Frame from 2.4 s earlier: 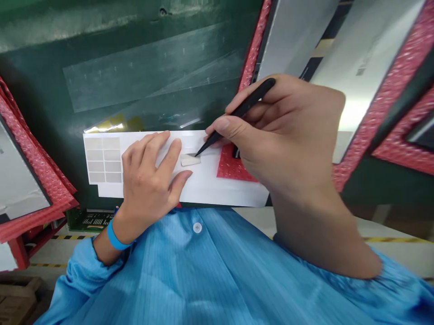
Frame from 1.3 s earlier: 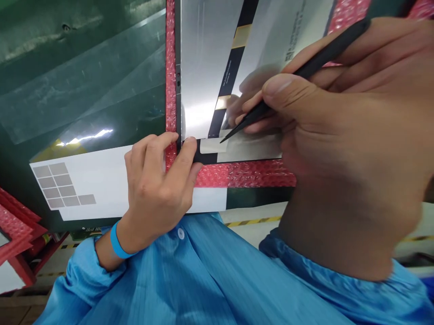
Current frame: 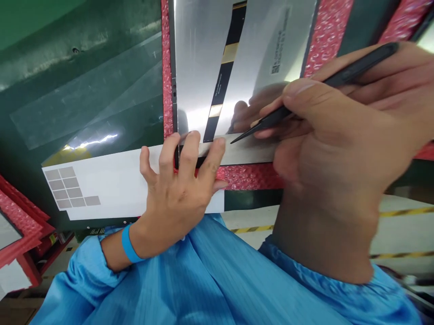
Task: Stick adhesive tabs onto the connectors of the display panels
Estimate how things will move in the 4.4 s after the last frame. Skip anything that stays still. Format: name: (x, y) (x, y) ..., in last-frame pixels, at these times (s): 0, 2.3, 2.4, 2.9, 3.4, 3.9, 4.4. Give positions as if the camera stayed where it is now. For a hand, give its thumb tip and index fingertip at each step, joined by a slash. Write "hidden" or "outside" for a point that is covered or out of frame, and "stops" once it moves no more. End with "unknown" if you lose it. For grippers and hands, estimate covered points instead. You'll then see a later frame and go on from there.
black tweezers: (315, 92) hidden (430, 123) (365, 149) outside (83, 195) (76, 127)
display panel on pink bubble wrap: outside outside outside outside (280, 95) (301, 75) (301, 75)

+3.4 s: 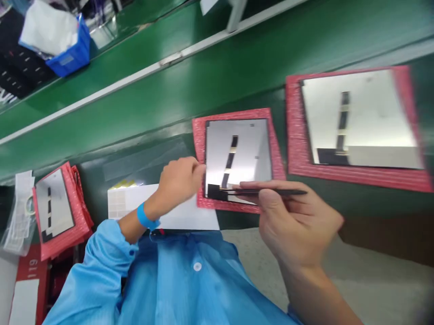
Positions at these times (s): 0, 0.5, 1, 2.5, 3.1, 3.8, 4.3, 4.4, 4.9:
black tweezers: (266, 191) (149, 183) (142, 167) (273, 167) (274, 166) (279, 167) (206, 185) (194, 188) (143, 200)
display panel on pink bubble wrap: (238, 161) (253, 148) stops
yellow adhesive tab: hidden hidden (142, 185) (235, 186) (235, 186) (236, 187) (238, 191) stops
left hand: (203, 171)/(202, 177) (142, 199)/(147, 196) (139, 199)/(134, 183) (219, 192)/(220, 181) (221, 193)/(221, 181) (227, 201)/(232, 184) (241, 211)/(241, 186) (241, 218)/(242, 197) (141, 225)/(133, 201)
right hand: (255, 188)/(256, 188) (141, 187)/(143, 186) (135, 167)/(141, 168) (255, 163)/(264, 165) (253, 160)/(260, 164) (265, 164)/(271, 167) unknown

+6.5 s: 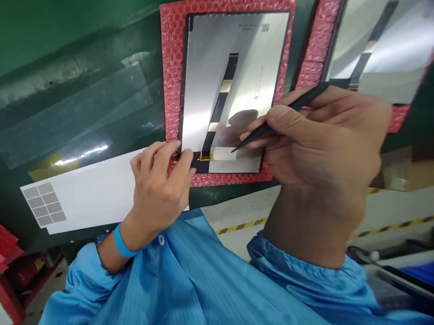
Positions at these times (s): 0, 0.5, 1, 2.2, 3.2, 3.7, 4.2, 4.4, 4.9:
black tweezers: (281, 116) (261, 116) (261, 117) (286, 121) (272, 134) (264, 141) outside (383, 38) (300, 143)
display panel on pink bubble wrap: (232, 92) (232, 92) (232, 92) (232, 92) (179, 131) outside outside outside outside
display panel on pink bubble wrap: (380, 43) (380, 43) (380, 43) (380, 43) (380, 43) (380, 43) outside outside (228, 105)
grey adhesive tab: (224, 153) (210, 158) (209, 159) (201, 161) outside stops
left hand: (188, 167)/(191, 153) (189, 166)/(191, 153) (188, 166)/(191, 152) (209, 184)/(212, 153) (118, 123)/(131, 191) outside (295, 65)/(272, 48) (301, 69)/(279, 51) (176, 148)/(167, 141)
right hand: (257, 107)/(270, 119) (233, 118)/(247, 119) (233, 120)/(241, 122) (261, 119)/(277, 123) unknown

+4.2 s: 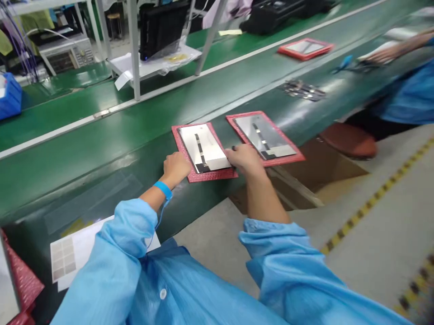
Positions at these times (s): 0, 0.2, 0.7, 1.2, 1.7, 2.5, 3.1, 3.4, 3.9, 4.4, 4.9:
black tweezers: (234, 149) (221, 154) (204, 192) (118, 225) (106, 205) (108, 203) (103, 204) (167, 176) (183, 180) stops
display panel on pink bubble wrap: outside outside (5, 277) stops
display panel on pink bubble wrap: (204, 147) (197, 148) (173, 181) (177, 171) stops
yellow adhesive tab: hidden hidden hidden hidden (105, 225) (105, 225) (99, 224) (157, 192) (171, 197) stops
left hand: (194, 165)/(185, 160) (198, 165)/(189, 160) (157, 203)/(152, 200) (118, 235)/(123, 230) (101, 233)/(99, 219) (101, 233)/(101, 218) (99, 232)/(99, 217) (96, 228)/(96, 212) (163, 209)/(164, 201) (166, 208)/(167, 200) (167, 208)/(168, 200)
right hand: (218, 138)/(220, 134) (210, 155)/(218, 153) (194, 186)/(201, 197) (110, 229)/(114, 225) (96, 210)/(105, 206) (101, 207)/(105, 207) (93, 206)/(107, 203) (157, 174)/(172, 176) (173, 178)/(182, 181) stops

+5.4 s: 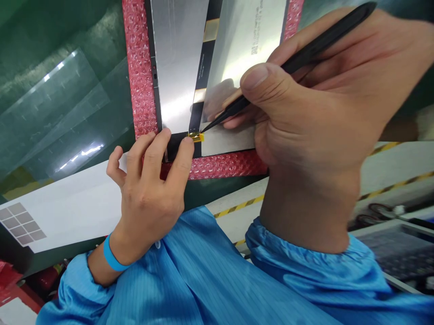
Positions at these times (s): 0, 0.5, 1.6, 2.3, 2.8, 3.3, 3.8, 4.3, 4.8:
black tweezers: (289, 67) (317, 63) (70, 208) (22, 205) (17, 213) outside (319, 88) (272, 90) (326, 63)
yellow adhesive tab: (197, 137) (189, 138) (201, 149) stops
grey adhesive tab: hidden hidden (36, 225) (36, 225) (29, 232) (4, 259) (199, 133) (198, 140) (239, 126)
left hand: (174, 165)/(190, 143) (193, 168)/(204, 138) (75, 247)/(65, 236) (72, 231)/(41, 218) (72, 231)/(36, 217) (76, 225)/(33, 212) (89, 216)/(78, 202) (172, 156)/(174, 138) (174, 156)/(176, 138)
right hand: (226, 70)/(258, 77) (280, 27)/(277, 76) (50, 215)/(74, 199) (20, 203)/(22, 210) (12, 213)/(18, 215) outside (281, 51)/(290, 83) (244, 79)/(253, 92) (310, 17)/(315, 77)

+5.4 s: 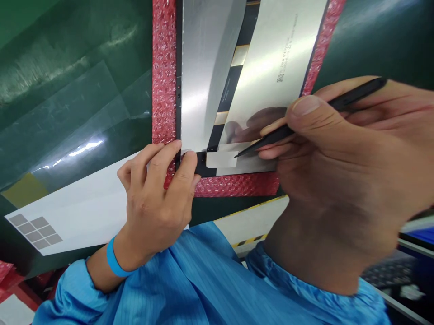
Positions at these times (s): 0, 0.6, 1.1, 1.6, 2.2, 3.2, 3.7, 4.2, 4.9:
black tweezers: (311, 116) (304, 117) (306, 115) (307, 115) (312, 117) (336, 125) hidden hidden outside
display panel on pink bubble wrap: (243, 72) (243, 72) (243, 72) (243, 72) (243, 72) (243, 72) (221, 95) hidden outside
grey adhesive tab: (221, 160) (216, 159) (215, 158) (215, 158) (212, 157) (202, 156) (197, 155) stops
left hand: (190, 173)/(193, 157) (191, 172)/(194, 158) (189, 171)/(196, 156) (186, 173)/(202, 161) (183, 174)/(202, 158) (218, 188)/(222, 153) (220, 78)/(181, 71) unknown
right hand: (281, 108)/(292, 122) (271, 107)/(290, 120) (274, 105)/(289, 120) (272, 106)/(288, 119) (271, 105)/(288, 119) (315, 96)/(333, 117) unknown

